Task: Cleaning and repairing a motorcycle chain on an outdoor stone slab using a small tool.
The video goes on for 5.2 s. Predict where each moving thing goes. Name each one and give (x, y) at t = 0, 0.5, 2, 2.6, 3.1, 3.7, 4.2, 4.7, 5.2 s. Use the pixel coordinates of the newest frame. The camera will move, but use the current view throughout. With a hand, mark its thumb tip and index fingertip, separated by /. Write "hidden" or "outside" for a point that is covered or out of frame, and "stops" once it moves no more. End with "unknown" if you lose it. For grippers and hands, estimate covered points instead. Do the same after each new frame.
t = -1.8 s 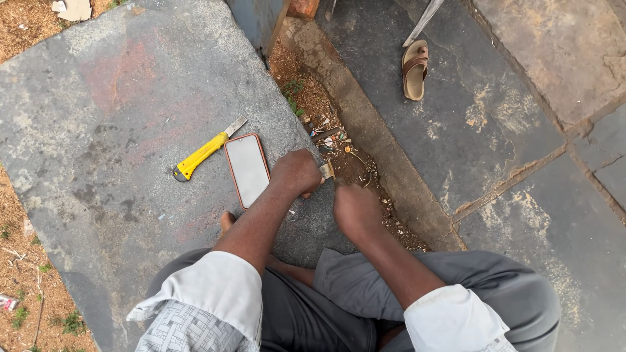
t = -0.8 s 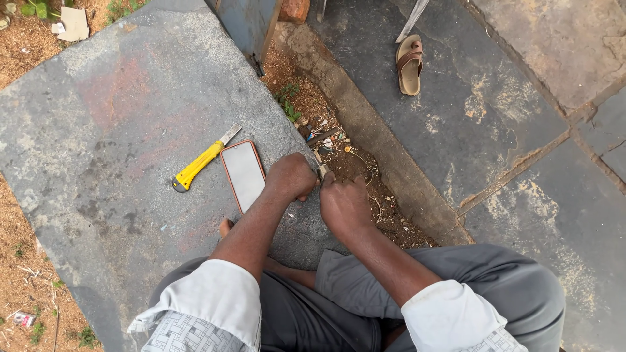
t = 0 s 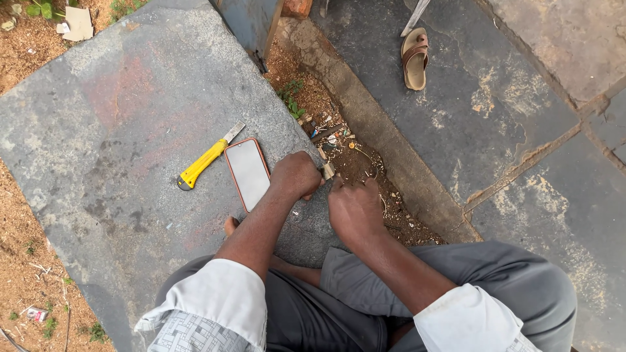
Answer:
thin yellow hacksaw blade: (326, 160) (330, 168) (333, 169) (329, 181) (334, 175) (335, 177) (329, 186) (333, 179) (334, 176)
right hand: (342, 200)/(341, 189) (342, 195)/(342, 192) (339, 205)/(337, 190) (338, 205)/(338, 194) (339, 204)/(339, 192) (340, 203)/(340, 198) (335, 214)/(336, 206) (339, 206)/(340, 201) (338, 201)/(338, 196)

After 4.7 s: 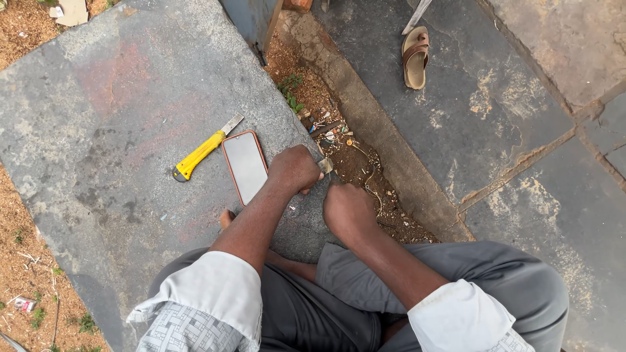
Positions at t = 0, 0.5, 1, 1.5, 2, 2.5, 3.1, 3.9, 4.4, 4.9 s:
right hand: (336, 201)/(338, 196) (336, 195)/(336, 190) (334, 201)/(334, 192) (338, 194)/(338, 190) (335, 201)/(335, 188) (337, 197)/(337, 189) (337, 200)/(337, 191) (335, 211)/(335, 206) (337, 209)/(337, 204) (333, 215)/(333, 210)

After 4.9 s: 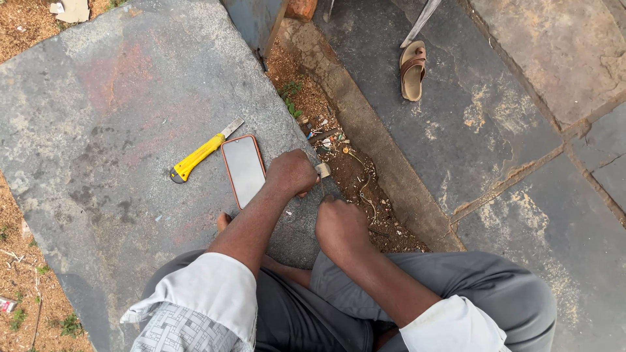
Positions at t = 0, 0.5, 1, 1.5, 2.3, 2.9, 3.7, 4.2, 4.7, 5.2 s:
right hand: (329, 220)/(329, 216) (332, 218)/(332, 216) (333, 216)/(333, 211) (332, 215)/(332, 211) (332, 217)/(333, 214) (330, 211)/(332, 201) (329, 209)/(331, 193) (329, 205)/(330, 189) (331, 201)/(333, 187) (332, 201)/(333, 195)

